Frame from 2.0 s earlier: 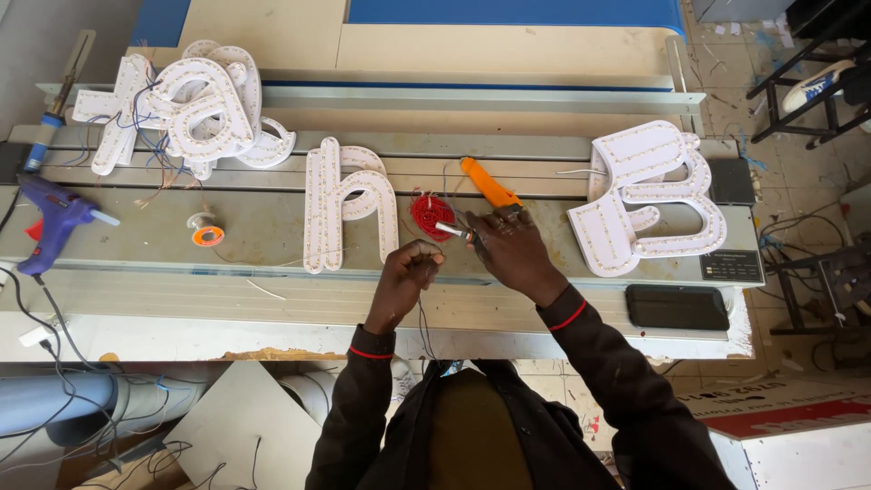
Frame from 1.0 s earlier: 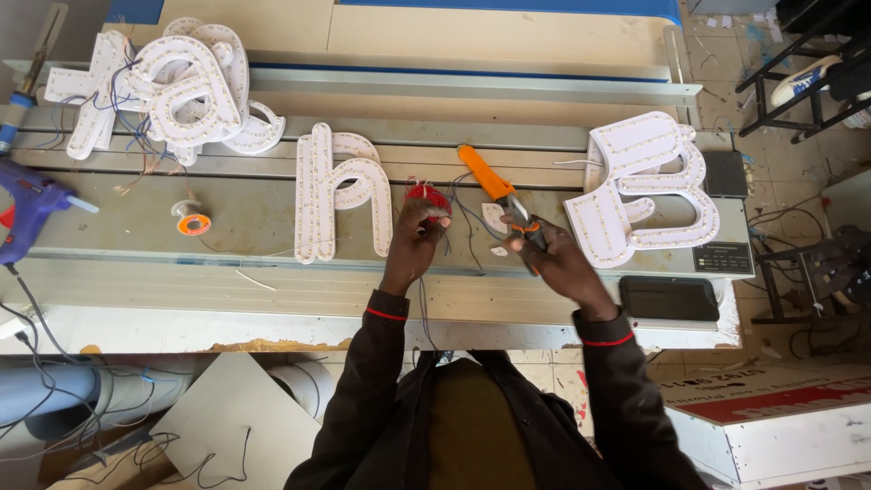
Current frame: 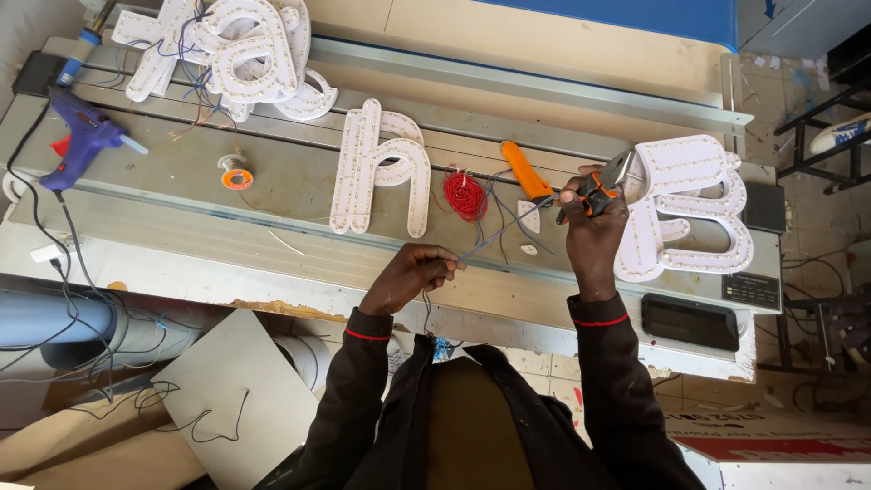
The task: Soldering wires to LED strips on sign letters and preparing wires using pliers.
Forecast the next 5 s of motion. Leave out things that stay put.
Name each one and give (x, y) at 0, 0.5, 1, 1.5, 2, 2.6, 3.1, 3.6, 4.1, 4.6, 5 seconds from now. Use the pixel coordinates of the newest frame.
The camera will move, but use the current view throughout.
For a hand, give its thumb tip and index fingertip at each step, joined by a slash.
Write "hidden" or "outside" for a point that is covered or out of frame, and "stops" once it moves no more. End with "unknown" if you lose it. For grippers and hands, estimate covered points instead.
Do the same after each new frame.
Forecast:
orange and black pliers: (604, 186) (616, 186) (614, 186) (621, 193) (500, 253) (487, 246) (490, 210) (499, 236) (510, 245) (561, 247) (527, 233)
long thin blue wire: (470, 255) (474, 253) (477, 247) (470, 242) (478, 243) (446, 316) (442, 309) (446, 288) (452, 289) stops
left hand: (451, 265)/(463, 262) (453, 261)/(464, 262) (462, 254)/(471, 253) (457, 249)/(466, 249) (475, 239)/(485, 241) (471, 240)/(483, 244) (473, 233)/(484, 239) (476, 213)/(488, 209) (501, 213)/(510, 213) (489, 220)/(496, 220) (491, 251)/(492, 224)
right hand: (565, 188)/(580, 172) (578, 186)/(595, 171) (577, 187)/(593, 172) (603, 193)/(603, 175) (488, 265)/(494, 238) (476, 262)/(485, 237) (502, 224)/(493, 202) (530, 237)/(508, 220) (543, 252)/(526, 241) (540, 264)/(541, 245) (496, 250)/(503, 229)

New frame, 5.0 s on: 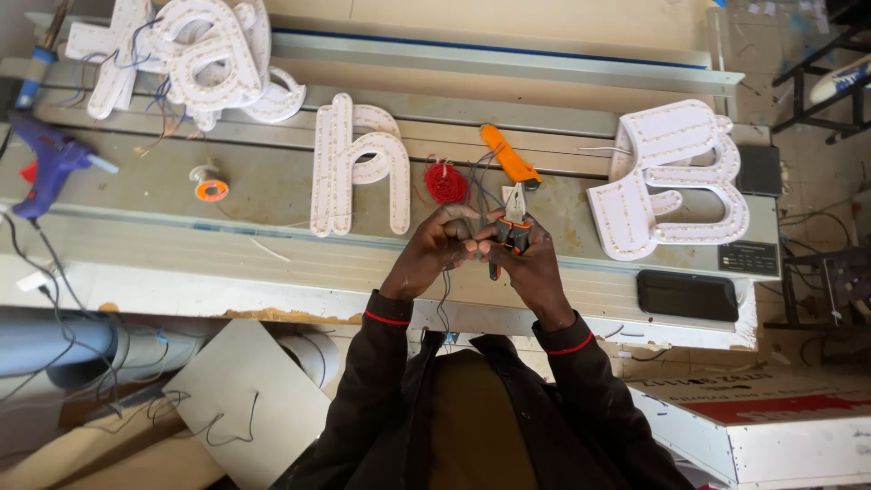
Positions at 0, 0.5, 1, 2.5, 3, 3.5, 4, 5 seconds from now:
orange and black pliers: (513, 222) (555, 192) (555, 194) (484, 245) (483, 249) (482, 250) (476, 253) (751, 266)
long thin blue wire: (445, 286) (449, 254) (450, 257) (437, 313) (437, 316) (440, 319) (433, 320) hidden
left hand: (477, 244)/(477, 215) (440, 263)/(449, 263) (435, 264)/(446, 263) (459, 237)/(461, 235) (454, 237)/(457, 239) (454, 235)/(457, 239) (455, 246)/(457, 247) (380, 275)/(388, 272)
right hand: (482, 243)/(488, 220) (520, 202)/(532, 179) (520, 205)/(532, 180) (473, 260)/(470, 249) (476, 269)/(469, 254) (469, 260)/(461, 243) (470, 255)/(468, 238) (745, 294)/(764, 297)

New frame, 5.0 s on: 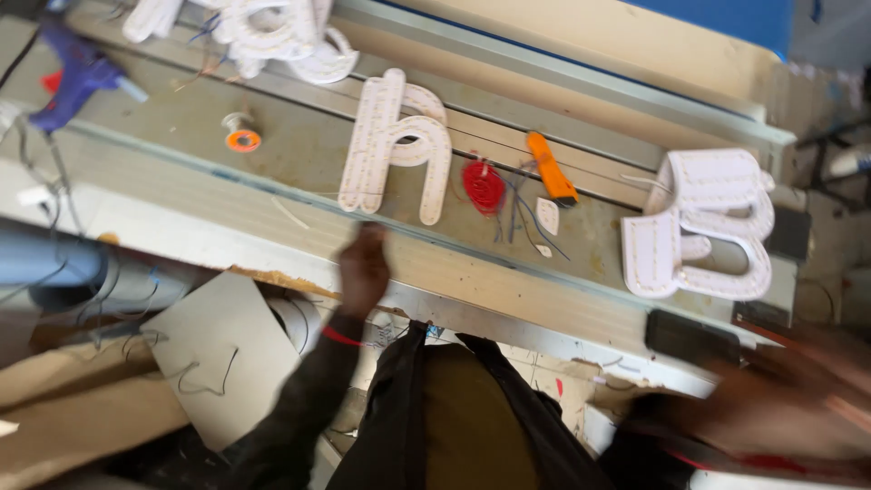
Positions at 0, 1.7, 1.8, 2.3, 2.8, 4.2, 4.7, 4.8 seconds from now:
orange and black pliers: (776, 331) (699, 335) (837, 354) (527, 311) (580, 281) (488, 296) (492, 284) (492, 281)
long thin blue wire: hidden (416, 328) (402, 332) (481, 297) (468, 298) (466, 252) (463, 268) (463, 266)
left hand: (394, 264)/(402, 263) (412, 325)/(421, 327) (402, 296)/(408, 298) (474, 295)/(484, 269) (443, 306)/(453, 314) (458, 261)/(471, 251) (474, 262)/(474, 227) (475, 260)/(473, 225)
right hand: (764, 357)/(782, 364) (681, 352)/(674, 323) (743, 360)/(730, 332) (497, 309)/(493, 280) (556, 263)/(554, 266) (469, 316)/(474, 281) (482, 300)/(490, 264) (482, 302)/(492, 265)

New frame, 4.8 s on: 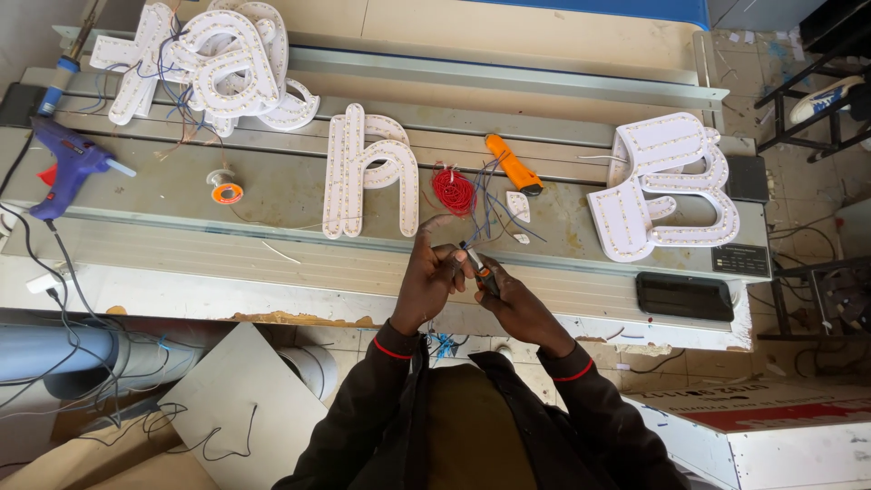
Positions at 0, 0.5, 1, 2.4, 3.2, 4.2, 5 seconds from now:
orange and black pliers: (482, 269) (476, 260) (466, 248) (473, 205) (486, 234) (509, 269) (471, 235)
long thin blue wire: (450, 259) (440, 300) (429, 297) (427, 298) (427, 285) (450, 321) (420, 310)
left hand: (460, 251)/(452, 220) (464, 251)/(458, 217) (457, 245)/(452, 196) (436, 235)/(446, 238) (449, 208)/(460, 208) (467, 287)/(474, 288) (429, 272)/(439, 277)
right hand: (476, 290)/(479, 256) (473, 281)/(472, 245) (467, 263)/(457, 232) (504, 220)/(480, 191) (507, 246)/(490, 220) (491, 276)/(491, 252) (456, 240)/(473, 198)

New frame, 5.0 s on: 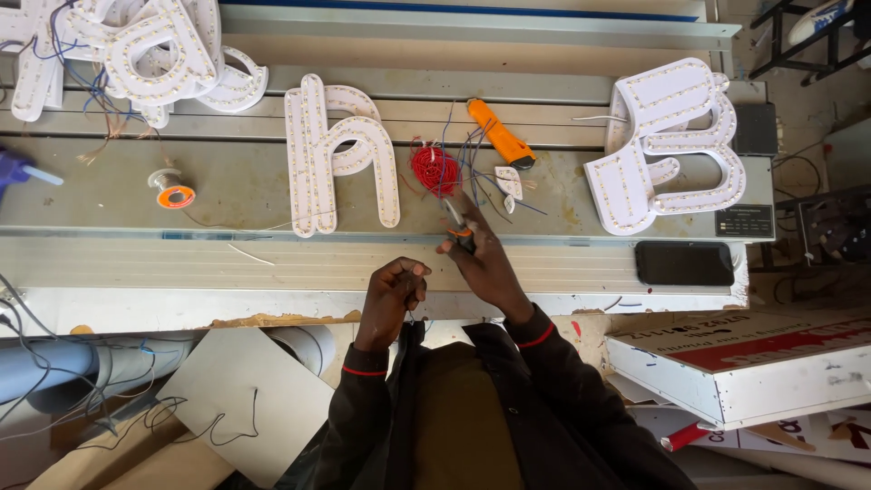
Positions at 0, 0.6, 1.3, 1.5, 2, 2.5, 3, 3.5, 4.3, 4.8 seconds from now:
orange and black pliers: (461, 229) (478, 233) (494, 260) (487, 263) (497, 272) (560, 220) (562, 207) (557, 207) (564, 198) (568, 200)
long thin blue wire: (412, 310) (424, 311) (439, 311) (448, 302) (466, 295) (473, 270) (458, 267) (453, 273) (458, 273) (462, 270)
left hand: (418, 268)/(429, 272) (432, 269)/(441, 274) (450, 276)/(458, 278) (459, 285)/(465, 289) (460, 297)/(468, 302) (448, 288)/(459, 288) (432, 287)/(443, 288) (424, 297)/(438, 296) (429, 292)/(442, 289) (435, 290)/(447, 291)
right hand: (445, 237)/(460, 185) (465, 243)/(476, 195) (468, 275)/(471, 256) (465, 284)/(467, 266) (474, 285)/(479, 269) (532, 226)/(543, 210) (533, 214)/(545, 193) (532, 213)/(544, 191) (539, 200)/(550, 181) (544, 201)/(555, 183)

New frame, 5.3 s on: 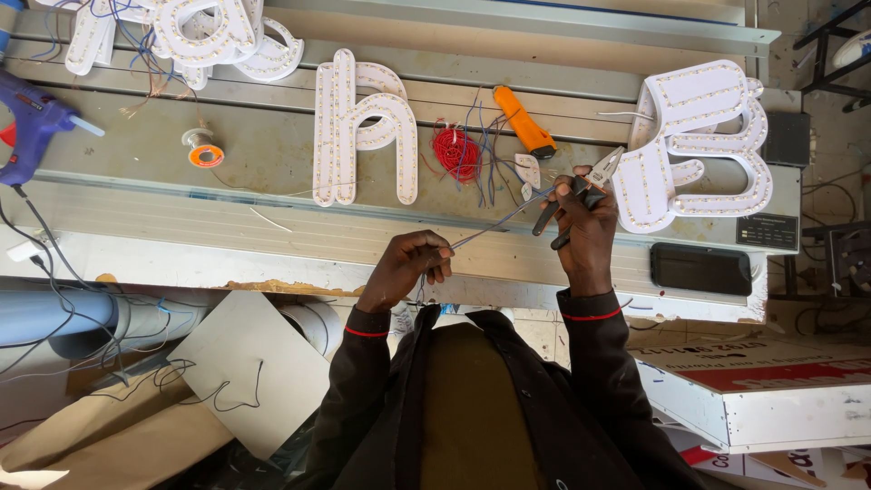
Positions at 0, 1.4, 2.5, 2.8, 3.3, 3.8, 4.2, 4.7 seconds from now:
orange and black pliers: (588, 189) (479, 232) (472, 200) (481, 164) (484, 177) (488, 197) (513, 225) (525, 209)
long thin blue wire: (470, 238) (456, 234) (419, 287) (422, 281) (426, 260) (446, 252) (446, 246) (449, 264)
left hand: (448, 250)/(455, 252) (452, 217)/(460, 214) (455, 202)/(464, 210) (452, 186)/(461, 185) (450, 165)/(459, 162) (484, 166)/(493, 166) (469, 172)/(472, 169) (474, 216)/(480, 200)
right hand: (561, 186)/(576, 170) (469, 247)/(473, 210) (471, 209)/(470, 193) (506, 181)/(487, 157) (520, 189)/(496, 168) (510, 203)/(499, 187) (533, 237)/(526, 219) (496, 223)/(498, 202)

